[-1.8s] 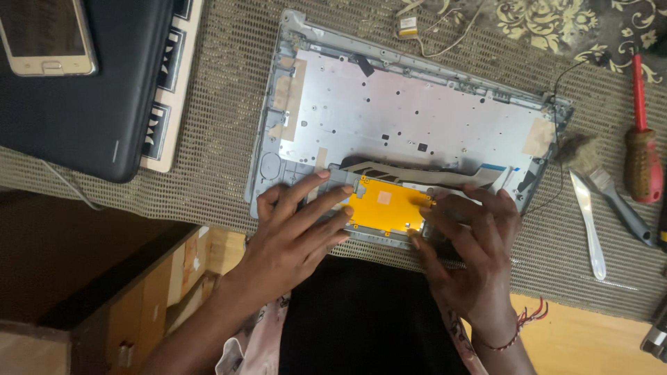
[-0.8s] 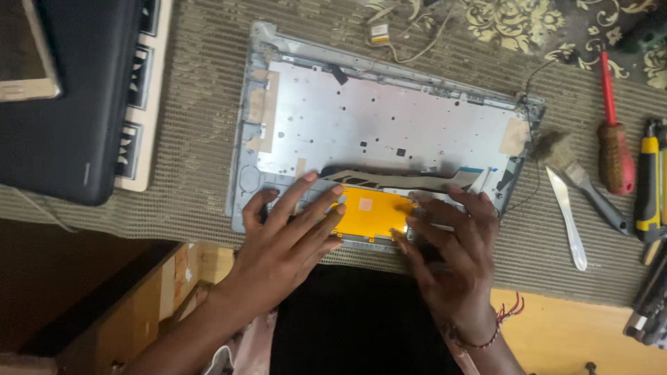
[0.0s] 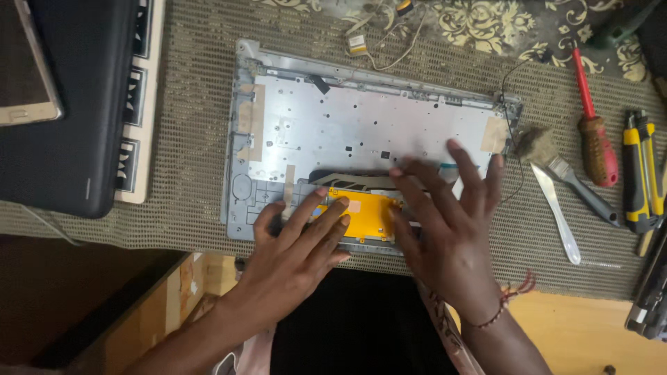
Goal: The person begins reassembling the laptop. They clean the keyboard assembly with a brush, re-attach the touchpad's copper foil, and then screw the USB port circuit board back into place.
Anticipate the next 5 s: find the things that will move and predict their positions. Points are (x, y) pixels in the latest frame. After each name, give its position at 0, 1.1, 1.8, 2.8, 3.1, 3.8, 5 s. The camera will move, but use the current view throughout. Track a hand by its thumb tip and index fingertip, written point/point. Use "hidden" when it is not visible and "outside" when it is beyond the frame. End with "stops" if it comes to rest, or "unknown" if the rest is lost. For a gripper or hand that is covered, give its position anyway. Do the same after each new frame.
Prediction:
copper foil touchpad plate: (361, 215) (359, 217) (355, 216) (357, 216) (356, 218) (354, 218) (370, 240)
left hand: (348, 252)/(343, 221) (331, 227)/(340, 179) (306, 215)/(331, 186) (311, 225)/(335, 198) (319, 227)/(337, 192) (318, 237)/(310, 210) (334, 254)/(322, 214)
right hand: (390, 205)/(393, 174) (402, 231)/(392, 219) (372, 256)/(368, 245) (388, 250)/(392, 227) (388, 243)/(393, 225) (373, 248)/(381, 227) (423, 231)/(423, 227)

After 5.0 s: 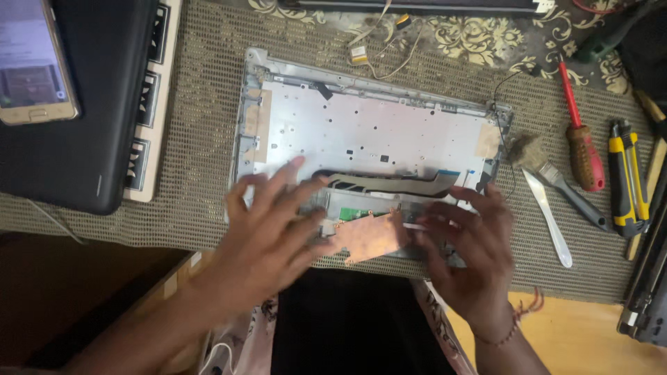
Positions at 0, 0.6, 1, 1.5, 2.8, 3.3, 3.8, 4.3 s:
copper foil touchpad plate: (370, 237) (363, 226) (351, 221) (350, 218) (375, 220) (377, 220) (368, 217) (360, 214)
left hand: (335, 252)/(325, 212) (331, 255)/(335, 213) (318, 247)/(315, 216) (310, 228)/(322, 209) (348, 261)/(377, 221) (343, 254)/(377, 221) (348, 261)/(348, 226) (352, 260)/(347, 219)
right hand: (422, 229)/(421, 226) (380, 249)/(382, 226) (369, 244)/(371, 222) (369, 238)/(374, 221) (433, 225)/(426, 222) (434, 221)/(426, 221) (425, 212)/(417, 202) (390, 210)/(384, 194)

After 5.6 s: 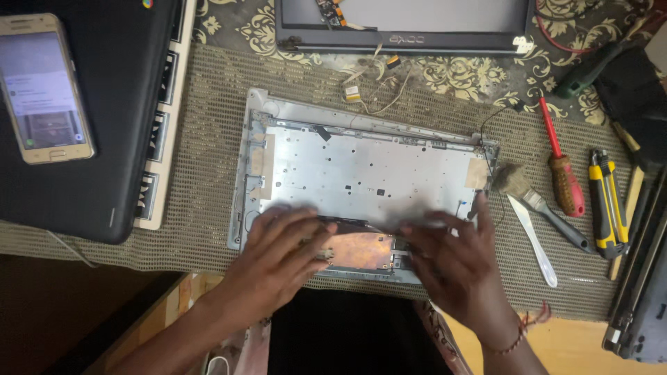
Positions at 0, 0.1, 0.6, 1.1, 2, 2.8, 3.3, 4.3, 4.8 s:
USB circuit board with white ribbon: (330, 12) (330, 12) (330, 12) (330, 12) outside outside outside (256, 223) (263, 247)
wide black and grey keyboard ribbon cable: (375, 228) (374, 234) (375, 238) (374, 210) (378, 218) stops
left hand: (324, 270)/(334, 229) (324, 273)/(335, 242) (315, 270)/(340, 247) (341, 276)/(358, 219) (271, 227)/(262, 182) (221, 244)/(206, 198) (229, 243)/(219, 199) (251, 233)/(232, 200) (260, 256)/(245, 205)
right hand: (406, 254)/(405, 231) (403, 264)/(401, 249) (398, 271)/(396, 253) (385, 257)/(376, 223) (332, 17)/(352, 6) outside outside (286, 237)/(273, 216) (286, 286)/(290, 269)

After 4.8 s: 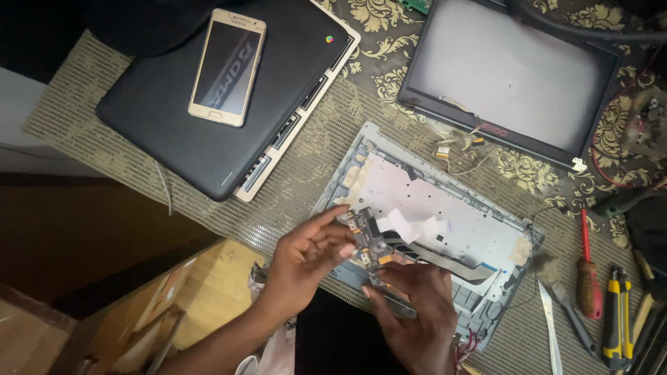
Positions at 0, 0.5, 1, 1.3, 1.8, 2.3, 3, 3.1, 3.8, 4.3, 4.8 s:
USB circuit board with white ribbon: (368, 244) (365, 256) (359, 207) (357, 188) (361, 166) (358, 159) (359, 154) (358, 154) (358, 155) (401, 143) (373, 156)
left hand: (350, 252)/(347, 207) (355, 248)/(367, 213) (354, 199)/(363, 177) (352, 176)/(360, 156) (337, 213)/(339, 187) (343, 196)/(342, 182) (350, 201)/(344, 176) (351, 202)/(348, 178) (351, 200)/(344, 175) (375, 182)/(363, 145) (362, 190)/(353, 163)
right hand: (364, 285)/(379, 270) (396, 273)/(397, 219) (374, 218)/(375, 177) (375, 193)/(375, 162) (379, 184)/(384, 152) (367, 180)/(379, 148) (363, 168)/(375, 135) (356, 172)/(371, 137) (355, 170)/(367, 141) (398, 156)/(400, 146) (381, 169)/(392, 134)

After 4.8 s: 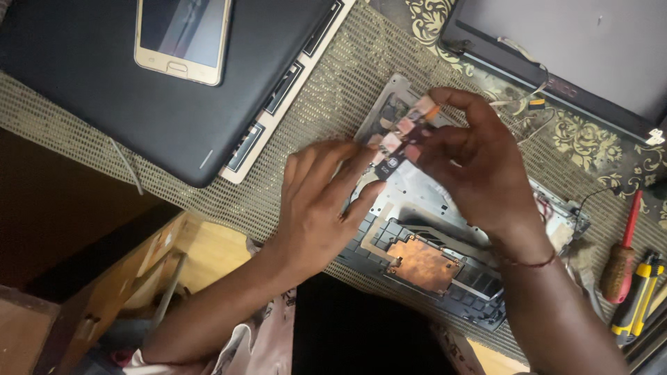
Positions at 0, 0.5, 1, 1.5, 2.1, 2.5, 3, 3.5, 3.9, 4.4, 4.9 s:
USB circuit board with white ribbon: (402, 138) (382, 144) (378, 141) (376, 142) (377, 143) (376, 143) (384, 137) (382, 135) stops
left hand: (384, 182)/(375, 147) (361, 188)/(354, 164) (358, 184)/(354, 161) (359, 185)/(353, 154) (357, 213)/(351, 175) (369, 223)/(362, 177) stops
right hand: (409, 152)/(428, 100) (396, 153)/(406, 124) (377, 154)/(392, 128) (379, 164)/(393, 111) (383, 170)/(385, 126) (368, 180)/(389, 121) (389, 163)/(400, 116) (371, 171)/(400, 116) (373, 169)/(398, 114) (368, 175)/(398, 119) (368, 167)/(397, 115)

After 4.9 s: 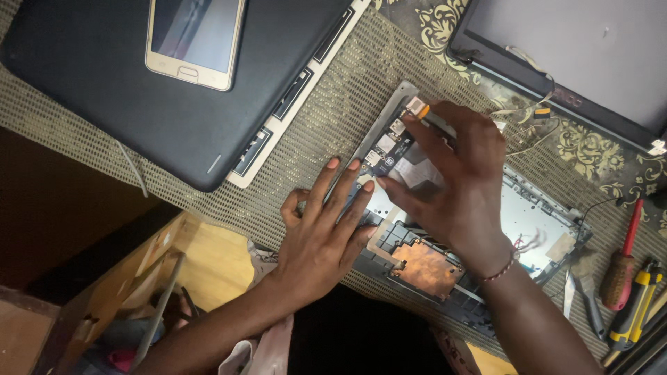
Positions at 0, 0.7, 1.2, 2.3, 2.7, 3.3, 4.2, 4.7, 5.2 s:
USB circuit board with white ribbon: (393, 140) (409, 159) (417, 166) (392, 144) stops
left hand: (374, 228)/(373, 184) (370, 227)/(364, 181) (393, 182)/(396, 168) (362, 198)/(362, 167) (367, 207)/(363, 171) (378, 208)/(376, 166) (330, 196)/(339, 174) (379, 205)/(382, 159) (385, 206)/(384, 158)
right hand: (377, 175)/(408, 124) (407, 198)/(425, 127) (459, 160)/(451, 178) (386, 169)/(421, 122) (383, 167)/(417, 120) (388, 174)/(411, 121) (390, 171)/(410, 122) (389, 175)/(406, 136) (390, 176)/(404, 126)

